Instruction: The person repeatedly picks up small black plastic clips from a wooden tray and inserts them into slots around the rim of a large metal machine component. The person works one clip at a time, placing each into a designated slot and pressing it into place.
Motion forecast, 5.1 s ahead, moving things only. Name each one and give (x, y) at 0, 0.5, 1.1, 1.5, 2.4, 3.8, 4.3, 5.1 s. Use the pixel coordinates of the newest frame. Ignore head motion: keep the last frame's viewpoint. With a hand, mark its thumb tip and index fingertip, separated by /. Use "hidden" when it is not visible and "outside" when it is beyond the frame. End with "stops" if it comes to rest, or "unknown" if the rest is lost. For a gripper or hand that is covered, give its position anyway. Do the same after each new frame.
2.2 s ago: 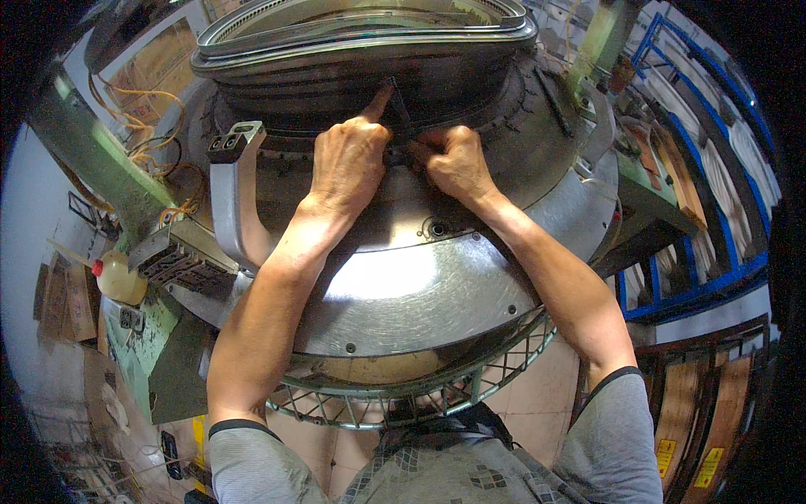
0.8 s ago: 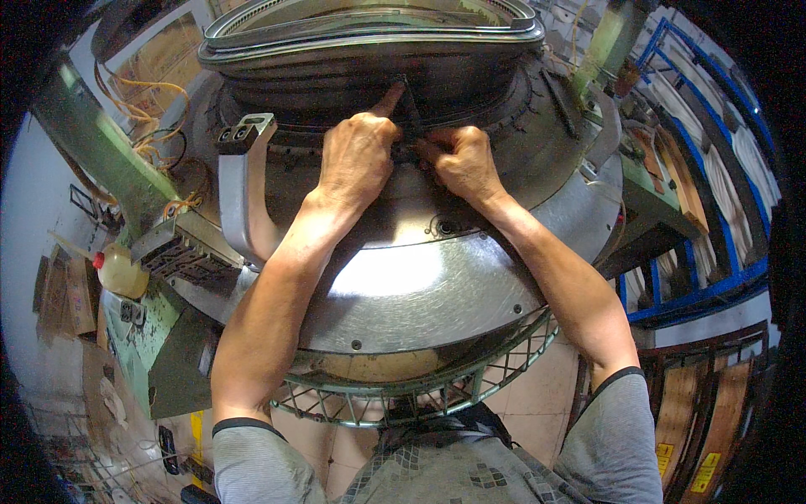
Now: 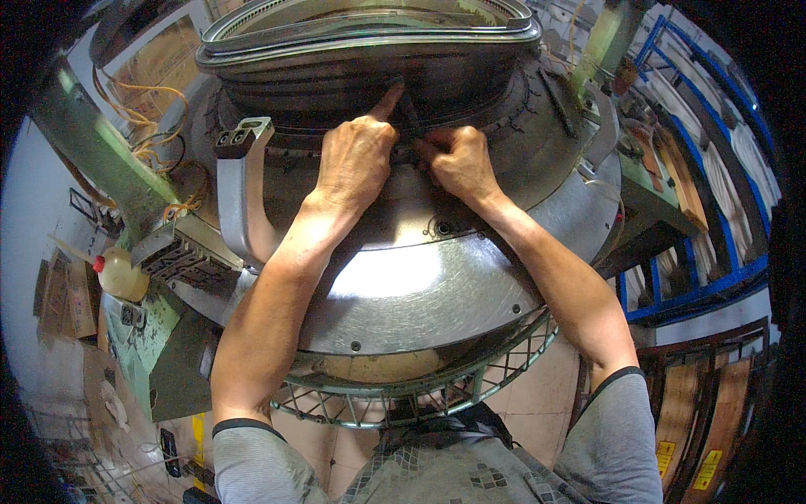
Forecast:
bunch of thin dark needle-like clips: (409, 108) (412, 108) (400, 124) hidden hidden (418, 103) stops
left hand: (374, 145)/(383, 144) (378, 138)/(378, 143) (364, 129)/(366, 132) (352, 116)/(355, 115) (351, 121)/(359, 120) (391, 113)/(393, 99) (385, 130)/(402, 119) (388, 138)/(405, 128)
right hand: (418, 143)/(419, 144) (423, 146)/(425, 147) (413, 152)/(417, 151) (396, 102)/(406, 100) (396, 88)/(381, 85) (430, 147)/(427, 146) (426, 146)/(427, 144) (428, 140)/(430, 148)

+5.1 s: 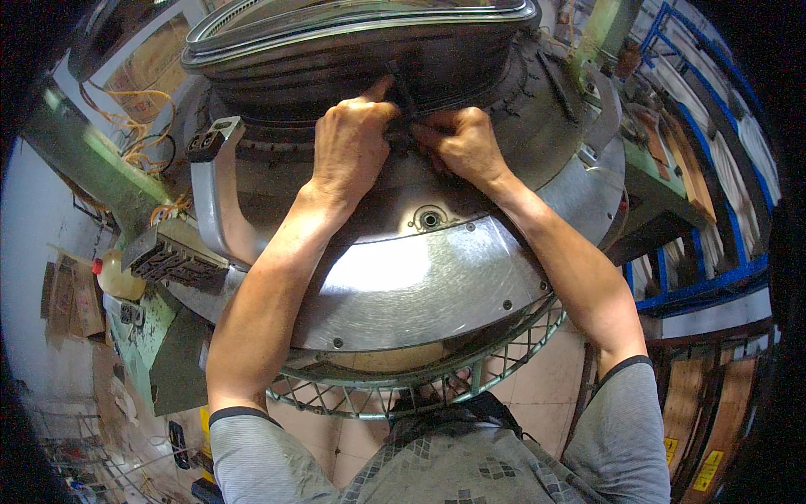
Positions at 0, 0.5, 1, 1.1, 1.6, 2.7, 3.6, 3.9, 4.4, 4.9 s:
left hand: (373, 126)/(391, 115) (372, 128)/(392, 116) (371, 129)/(391, 117) (371, 130)/(390, 118) (382, 123)/(394, 119) (363, 103)/(369, 104) (359, 89)/(373, 76) (386, 91)/(382, 82) (406, 122)/(403, 112) (394, 136)/(404, 113)
right hand: (416, 127)/(419, 135) (417, 127)/(422, 136) (421, 134)/(419, 130) (421, 134)/(420, 130) (424, 133)/(422, 130) (394, 92)/(407, 92) (396, 80)/(385, 72) (396, 127)/(396, 121) (432, 133)/(428, 132) (431, 132)/(426, 127)

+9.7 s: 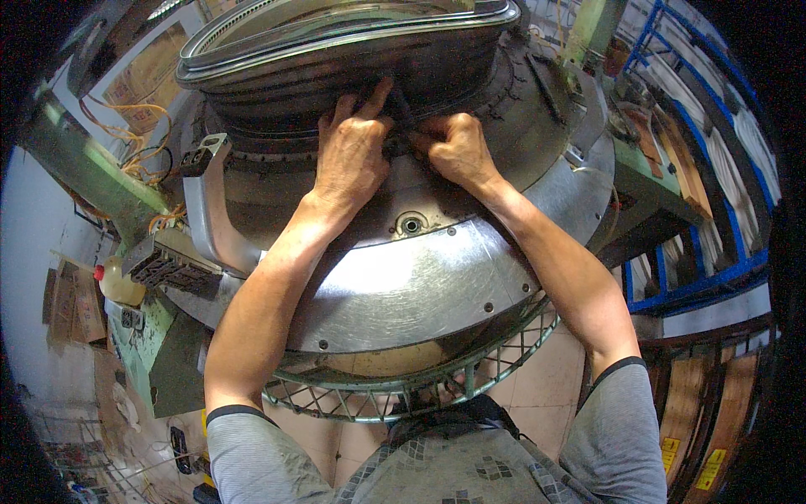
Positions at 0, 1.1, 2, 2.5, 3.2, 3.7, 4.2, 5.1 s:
small flat metal tool: hidden hidden hidden hidden hidden hidden (583, 280) (602, 286)
left hand: (373, 149)/(385, 131) (361, 126)/(361, 130) (335, 126)/(373, 83) (344, 115)/(358, 108) (323, 130)/(299, 103) (479, 225)/(449, 200) (588, 272)/(575, 263) (608, 284)/(600, 279)
right hand: (423, 138)/(420, 138) (401, 128)/(407, 128) (377, 98)/(396, 103) (374, 97)/(360, 95) (591, 216)/(581, 206) (695, 175)/(693, 172) (660, 120)/(658, 116) (654, 127)/(652, 122)

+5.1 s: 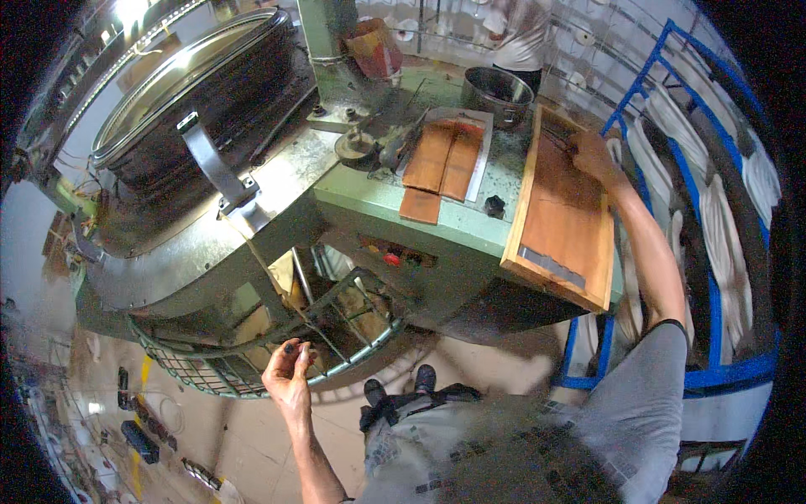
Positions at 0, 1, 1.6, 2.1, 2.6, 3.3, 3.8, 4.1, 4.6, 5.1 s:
small flat metal tool: (291, 348) (173, 252) (124, 192) hidden hidden hidden hidden hidden hidden hidden
bunch of thin dark needle-like clips: (563, 142) (142, 271) (115, 203) (115, 187) (126, 175) (121, 178) (115, 181) stops
left hand: (304, 349)/(298, 340) (194, 252)/(189, 235) (131, 198)/(133, 191) (142, 181)/(148, 172) (131, 185)/(133, 178) (142, 192)/(146, 184) stops
right hand: (575, 153)/(574, 145) (236, 276)/(213, 267) (150, 217)/(154, 215) (151, 203)/(159, 208) (168, 193)/(174, 189) (164, 190)/(170, 186) (158, 186)/(166, 194) stops

